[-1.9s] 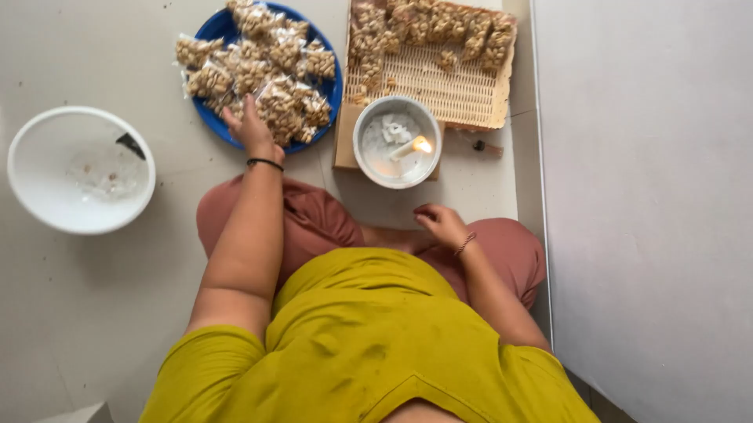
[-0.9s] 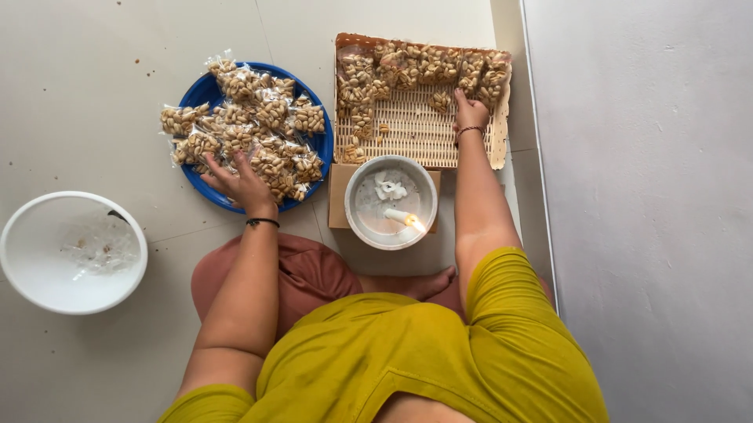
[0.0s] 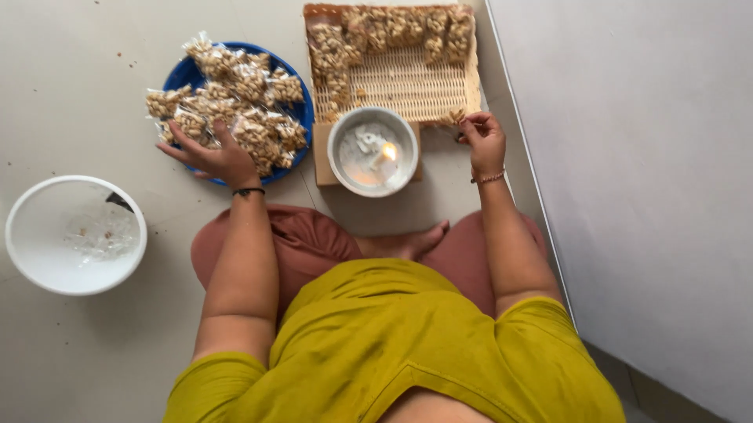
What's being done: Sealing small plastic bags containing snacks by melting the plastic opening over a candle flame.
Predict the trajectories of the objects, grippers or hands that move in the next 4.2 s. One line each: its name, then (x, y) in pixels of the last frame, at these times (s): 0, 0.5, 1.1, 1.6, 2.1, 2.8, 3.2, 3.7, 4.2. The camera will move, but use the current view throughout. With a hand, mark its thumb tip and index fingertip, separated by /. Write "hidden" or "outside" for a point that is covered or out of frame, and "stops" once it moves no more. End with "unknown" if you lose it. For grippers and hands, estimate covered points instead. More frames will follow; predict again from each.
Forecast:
small clear bag of peanuts: (453, 119) (429, 238) (421, 227) (416, 219) (423, 246) (438, 245) (441, 243) (441, 245) (442, 249)
left hand: (211, 119)/(170, 122) (432, 226)/(413, 194) (375, 200)/(353, 190) (352, 183)/(333, 172) (425, 238)/(415, 202) (409, 218)/(407, 210) (412, 216)/(408, 211) (411, 215)/(400, 216) (412, 218)/(404, 216)
right hand: (461, 118)/(467, 119) (427, 219)/(434, 217) (421, 211)/(425, 210) (413, 203)/(418, 204) (418, 221)/(422, 220) (429, 209)/(424, 202) (426, 209)/(421, 209) (424, 215)/(421, 209) (424, 215)/(423, 216)

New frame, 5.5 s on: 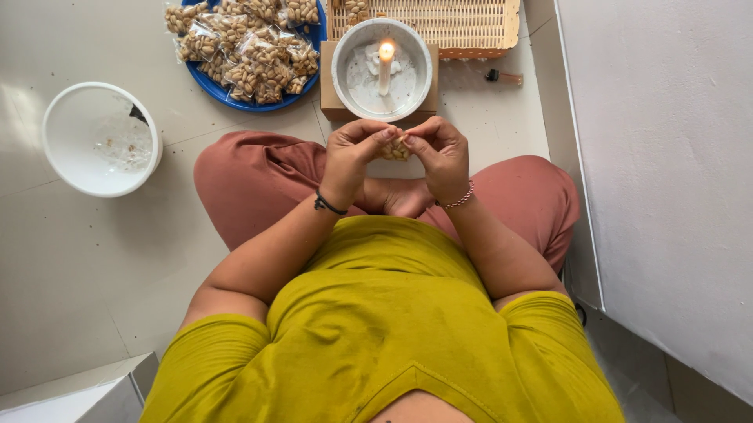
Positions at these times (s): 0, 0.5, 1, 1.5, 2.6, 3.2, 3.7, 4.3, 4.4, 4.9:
small clear bag of peanuts: (395, 148) (397, 151) (398, 153) (397, 153) (404, 144) (395, 139) (398, 130) (396, 118) (394, 114) (399, 94)
left hand: (390, 130)/(391, 129) (387, 136)/(390, 127) (385, 140)/(388, 135) (385, 141)/(388, 143) (393, 137)/(398, 133) (386, 129)/(387, 127) (383, 119)/(382, 116) (381, 104)/(379, 101) (379, 98)/(378, 97) (382, 74)/(380, 75)
right hand: (407, 137)/(410, 135) (411, 137)/(413, 132) (413, 137)/(412, 136) (415, 136)/(411, 138) (420, 128)/(408, 134) (409, 127)/(405, 130) (419, 120)/(413, 125) (416, 110)/(411, 115) (417, 104)/(410, 110) (421, 83)/(412, 92)

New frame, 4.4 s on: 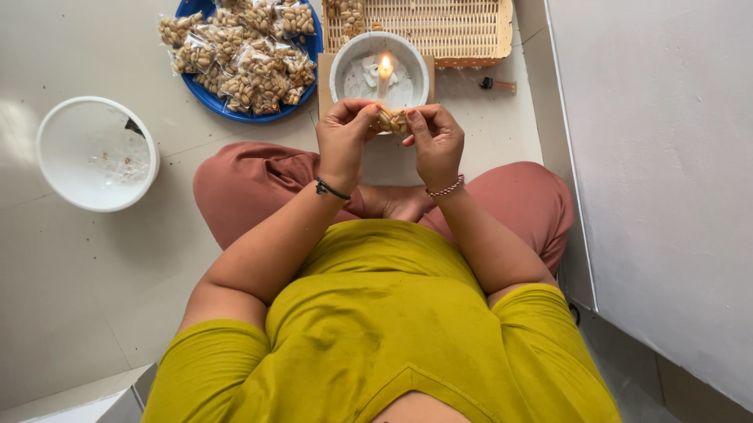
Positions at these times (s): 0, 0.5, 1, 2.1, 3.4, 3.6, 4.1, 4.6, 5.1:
small clear bag of peanuts: (391, 121) (395, 101) (399, 98) (397, 99) (397, 101) (397, 103) (396, 100) (391, 99) (386, 107)
left hand: (376, 105)/(374, 104) (379, 81)/(376, 83) (381, 79)/(378, 76) (382, 78)/(380, 76) (379, 81)/(358, 70) (381, 84)/(360, 71) (379, 81)/(359, 69) (371, 81)/(353, 71) (377, 91)/(377, 76)
right hand: (413, 111)/(406, 117) (416, 90)/(408, 99) (422, 88)/(413, 96) (421, 88)/(413, 93) (420, 91)/(412, 96) (421, 93)/(413, 98) (418, 90)/(411, 95) (414, 90)/(406, 95) (405, 99)/(400, 104)

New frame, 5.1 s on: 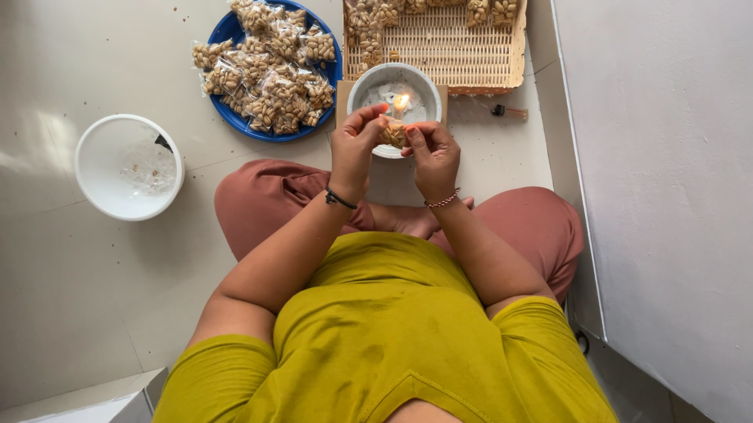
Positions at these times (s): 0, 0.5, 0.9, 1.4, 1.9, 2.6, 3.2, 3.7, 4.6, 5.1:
small clear bag of peanuts: (394, 134) (395, 137) (397, 131) (402, 126) (403, 128) (402, 136) (403, 132) (398, 129) (399, 129) (377, 170)
left hand: (386, 119)/(386, 106) (389, 126)/(388, 122) (385, 121)/(381, 116) (388, 113)/(383, 111) (388, 113)/(385, 111) (400, 122)/(396, 119) (398, 119)/(393, 116) (389, 116)/(383, 115) (395, 115)/(380, 116) (378, 161)/(374, 154)
right hand: (412, 127)/(407, 131) (407, 131)/(405, 130) (413, 122)/(411, 124) (421, 118)/(417, 120) (423, 117)/(418, 123) (416, 129)/(411, 129) (421, 123)/(418, 127) (411, 118)/(410, 124) (415, 120)/(412, 127) (386, 160)/(385, 157)

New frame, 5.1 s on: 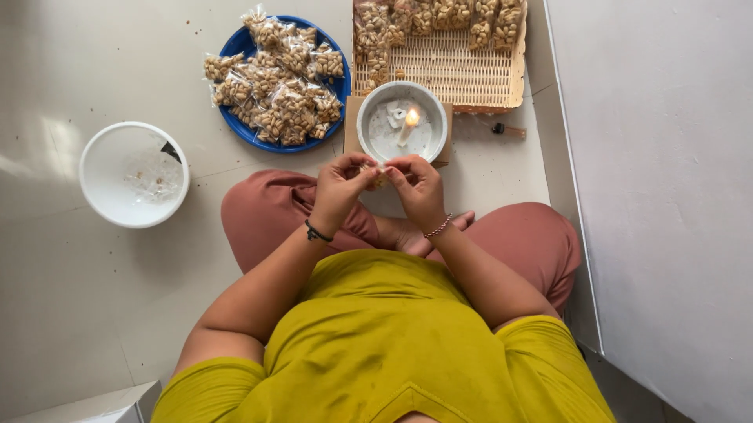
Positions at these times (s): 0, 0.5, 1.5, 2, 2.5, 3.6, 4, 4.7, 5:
small clear bag of peanuts: (378, 179) (390, 209) (296, 125) (261, 82) (241, 84) hidden hidden hidden hidden
small clear bag of peanuts: (480, 36) (480, 36) (480, 36) (480, 36) (480, 36) (481, 174) (415, 227) (411, 229) (408, 230)
left hand: (379, 170)/(375, 162) (394, 201)/(392, 191) (303, 120)/(293, 115) (280, 75)/(243, 71) (258, 74)/(215, 67) (251, 77)/(198, 68) (422, 223)/(424, 202) (409, 220)/(406, 213) (414, 220)/(404, 201)
right hand: (387, 168)/(386, 166) (396, 198)/(394, 201) (489, 220)/(487, 216) (486, 194)/(485, 192) (492, 48)/(494, 33) (495, 172)/(500, 172) (427, 227)/(429, 224) (420, 225)/(417, 222) (419, 225)/(416, 220)

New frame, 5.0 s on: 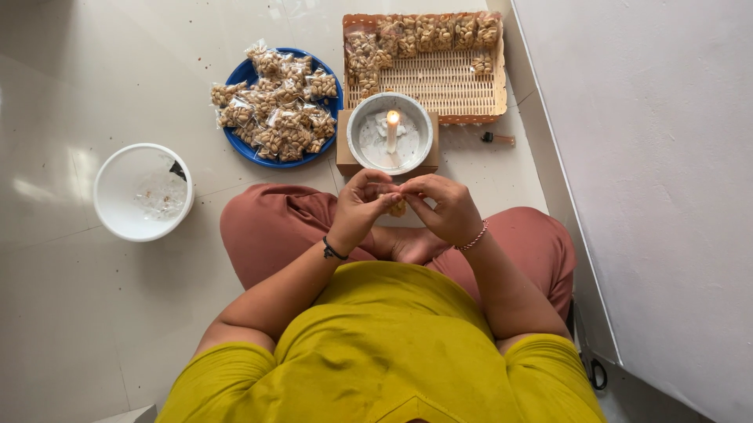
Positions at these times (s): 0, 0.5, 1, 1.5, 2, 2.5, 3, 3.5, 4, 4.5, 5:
small clear bag of peanuts: (397, 206) (393, 196) (392, 199) (399, 199) (403, 198) (403, 201) (404, 203) (405, 203) (401, 198) (401, 191) (403, 182)
left hand: (402, 196)/(392, 180) (389, 184)/(387, 183) (388, 181)/(387, 183) (397, 178)/(397, 179) (400, 173)/(399, 171) (398, 174)/(398, 171) (393, 178)/(396, 170) (389, 184)/(391, 182) (399, 181)/(389, 182) (392, 172)/(389, 170) (392, 164)/(388, 160)
right hand: (405, 195)/(402, 191) (406, 183)/(412, 168) (405, 184)/(408, 187) (407, 182)/(409, 181) (413, 177)/(412, 176) (413, 180)/(410, 173) (416, 182)/(412, 175) (418, 183)/(413, 183) (416, 179)/(407, 179) (416, 175)/(412, 177) (419, 166)/(415, 168)

